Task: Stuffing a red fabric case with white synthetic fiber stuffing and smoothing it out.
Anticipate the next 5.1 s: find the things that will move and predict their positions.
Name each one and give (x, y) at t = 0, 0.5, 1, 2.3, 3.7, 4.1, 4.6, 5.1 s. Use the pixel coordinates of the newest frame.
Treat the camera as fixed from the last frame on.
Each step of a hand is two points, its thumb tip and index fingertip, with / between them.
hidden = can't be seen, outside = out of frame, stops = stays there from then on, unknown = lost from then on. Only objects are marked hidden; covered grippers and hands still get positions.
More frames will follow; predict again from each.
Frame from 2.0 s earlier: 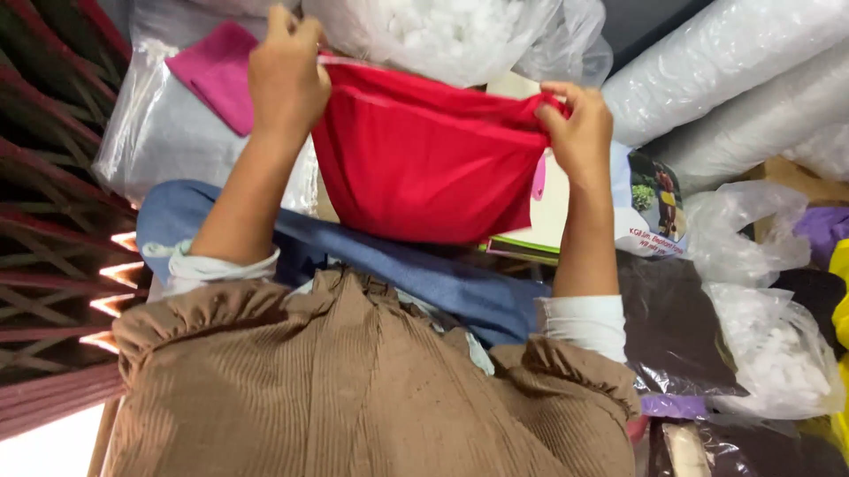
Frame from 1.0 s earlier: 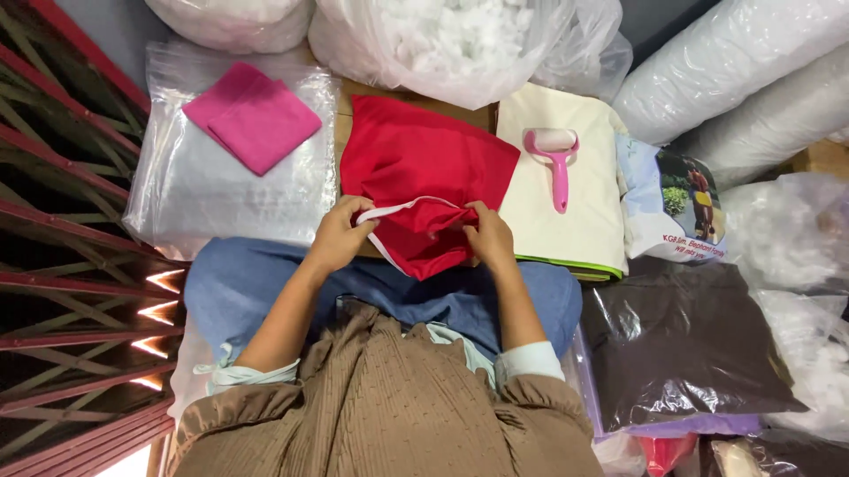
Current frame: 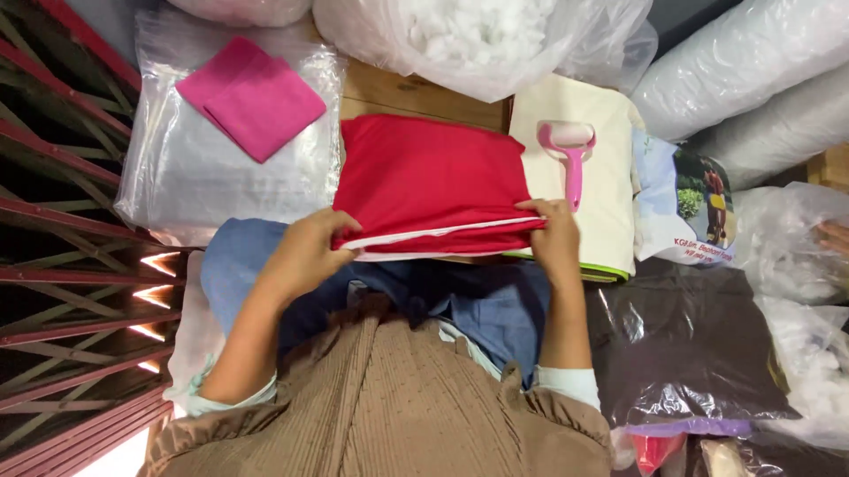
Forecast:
red fabric cushion case: (432, 186) (422, 185) (415, 181) (423, 167) (414, 173) (413, 175) (417, 177) (450, 166)
left hand: (351, 258)/(357, 231) (435, 208)/(433, 189) (410, 137)/(403, 135) (408, 166)/(396, 141) (406, 162)/(401, 133) (408, 188)/(407, 161) (459, 260)/(440, 222) (378, 211)/(379, 181)
right hand: (536, 225)/(516, 207) (444, 203)/(448, 181) (439, 152)/(451, 133) (449, 167)/(459, 146) (426, 174)/(435, 142) (432, 196)/(431, 166) (488, 242)/(490, 229) (559, 141)/(555, 125)

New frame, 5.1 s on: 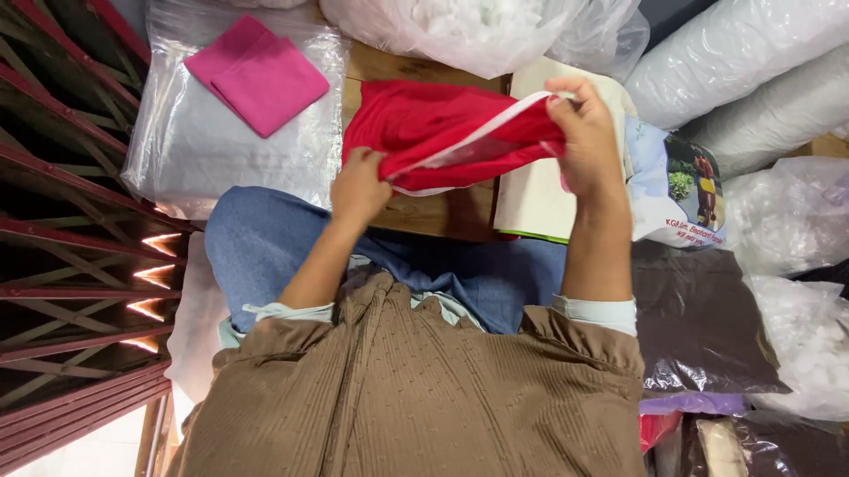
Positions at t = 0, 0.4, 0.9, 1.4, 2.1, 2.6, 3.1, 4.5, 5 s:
red fabric cushion case: (451, 135) (448, 181) (424, 134) (412, 161) (406, 168) (409, 161) (414, 158) (411, 163) (415, 149)
left hand: (380, 183)/(382, 155) (342, 91)/(362, 77) (345, 197)/(366, 189) (410, 131)/(415, 116) (369, 115)/(378, 109) (395, 107)/(378, 75) (396, 95)/(387, 73) (386, 139)/(369, 115) (407, 81)/(394, 69)
right hand: (554, 103)/(550, 87) (590, 128)/(561, 102) (538, 204)/(513, 187) (445, 131)/(452, 100) (423, 144)/(434, 121) (433, 119)/(450, 93) (429, 106)/(441, 88) (448, 152)/(456, 127) (448, 88)/(466, 82)

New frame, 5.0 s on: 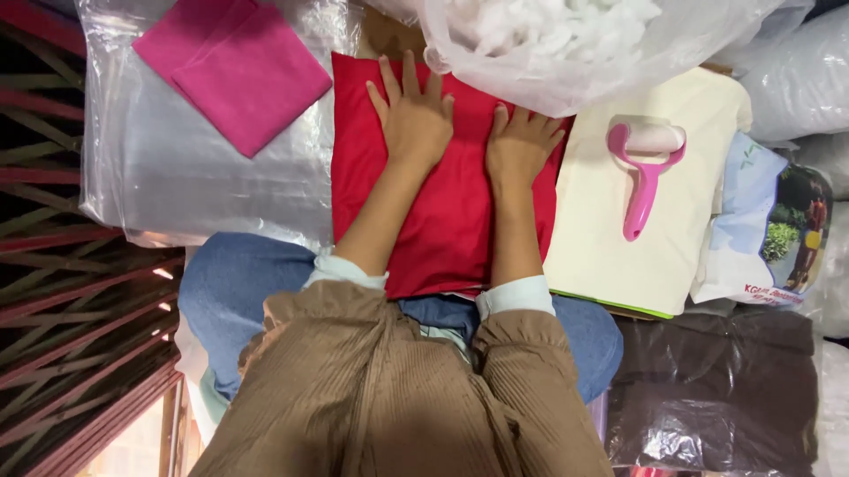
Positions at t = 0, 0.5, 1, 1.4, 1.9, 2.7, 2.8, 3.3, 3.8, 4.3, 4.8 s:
red fabric cushion case: (448, 179) (442, 178) (444, 183) (451, 184) (543, 306) (480, 183) (471, 179) (476, 189) (476, 192) (484, 199) (473, 182)
left hand: (450, 98)/(435, 77) (466, 152)/(451, 113) (466, 237)/(464, 214) (453, 259)/(455, 237) (333, 245)/(375, 214) (366, 234)/(394, 217) (383, 239)/(403, 219) (414, 177)/(419, 177) (459, 236)/(460, 154) (378, 163)/(387, 145) (417, 180)/(426, 175)
right hand: (500, 109)/(524, 100) (469, 150)/(487, 116) (496, 280)/(496, 262) (556, 260)/(551, 252) (842, 329)/(809, 298) (585, 231)/(585, 232) (566, 230)/(563, 230) (575, 224)/(567, 206) (574, 210)/(561, 198) (591, 244)/(608, 185) (574, 226)/(564, 196)

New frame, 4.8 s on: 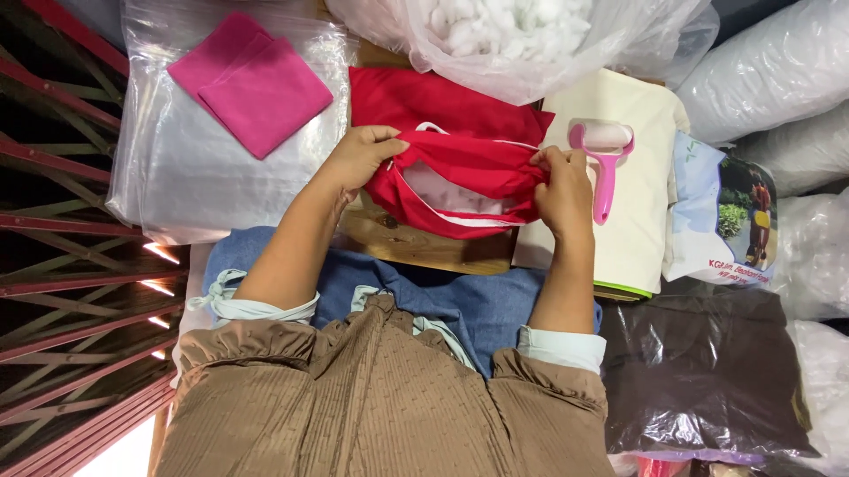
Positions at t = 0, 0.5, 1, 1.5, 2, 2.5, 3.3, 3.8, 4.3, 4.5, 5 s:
red fabric cushion case: (451, 152) (473, 165) (448, 153) (426, 163) (449, 164) (445, 166) (440, 167) (449, 168) stops
left hand: (402, 150)/(409, 146) (376, 143)/(368, 135) (351, 167)/(359, 124) (385, 195)/(395, 187) (396, 168)/(413, 160) (400, 170)/(411, 168) (411, 156)/(420, 144) outside outside (435, 13)/(433, 11) (481, 18)/outside
right hand: (544, 190)/(532, 164) (594, 162)/(612, 140) (593, 183)/(577, 182) (503, 221)/(504, 192) (531, 169)/(530, 157) (515, 172)/(514, 164) (504, 152)/(497, 140) outside (499, 25)/outside (503, 48)/(500, 17) (569, 37)/outside

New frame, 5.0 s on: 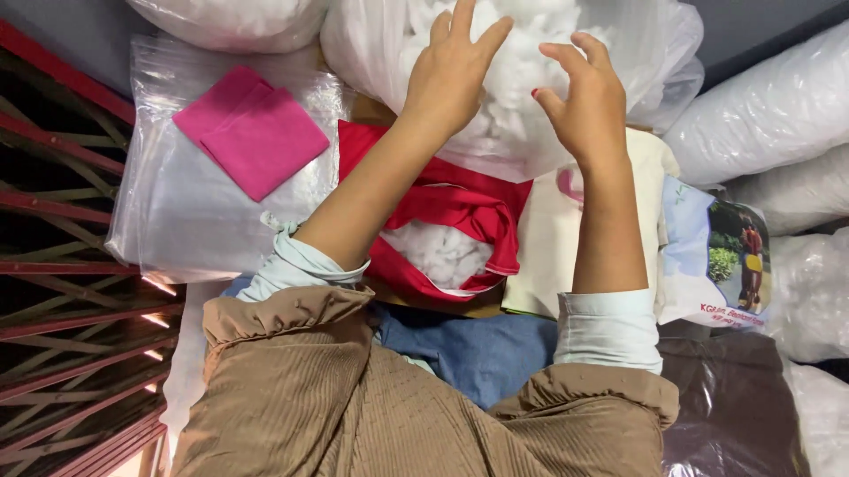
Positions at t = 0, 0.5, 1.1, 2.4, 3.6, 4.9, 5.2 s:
tuft of white fiber stuffing: hidden (487, 106) (496, 139) (439, 236) hidden hidden hidden
left hand: (462, 81)/(504, 24) (454, 94)/(480, 71) (458, 144)/(464, 130) (417, 235)/(417, 223) (414, 243)/(413, 240) (348, 232)/(371, 195) (369, 229)/(382, 204)
right hand: (541, 98)/(546, 51) (498, 127)/(503, 84) (527, 153)/(525, 134) (457, 251)/(451, 234) (473, 262)/(469, 259) (524, 231)/(509, 222) (510, 229)/(508, 206)

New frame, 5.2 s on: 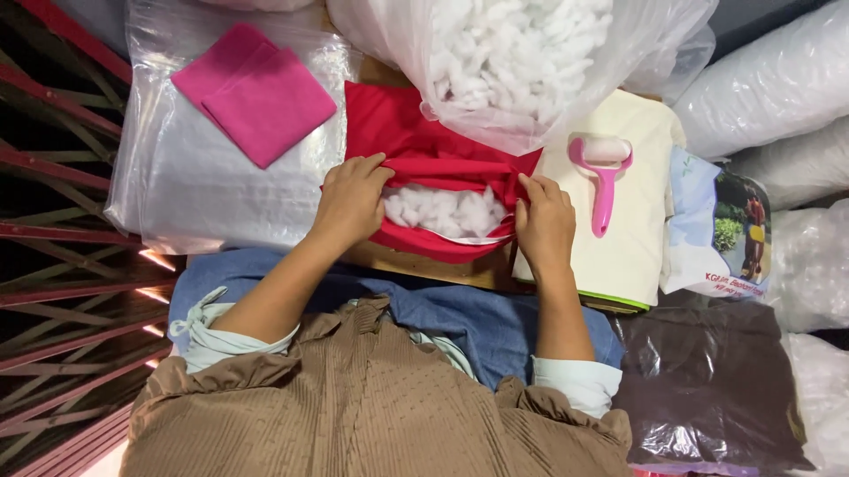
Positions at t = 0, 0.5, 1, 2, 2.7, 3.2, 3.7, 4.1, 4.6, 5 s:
left hand: (377, 196)/(390, 171) (408, 174)/(413, 168) (408, 215)/(409, 216) (395, 221)/(402, 212) (436, 191)/(441, 185) (422, 218)/(431, 199) (382, 215)/(410, 191) (408, 184)/(409, 183) (417, 215)/(421, 201) (485, 101)/(480, 105)
right hand: (521, 201)/(520, 176) (514, 190)/(512, 174) (474, 240)/(467, 232) (469, 247)/(460, 241) (461, 220)/(458, 188) (451, 224)/(446, 204) (435, 238)/(429, 212) (479, 241)/(476, 231) (475, 231)/(465, 210) (505, 128)/(508, 100)

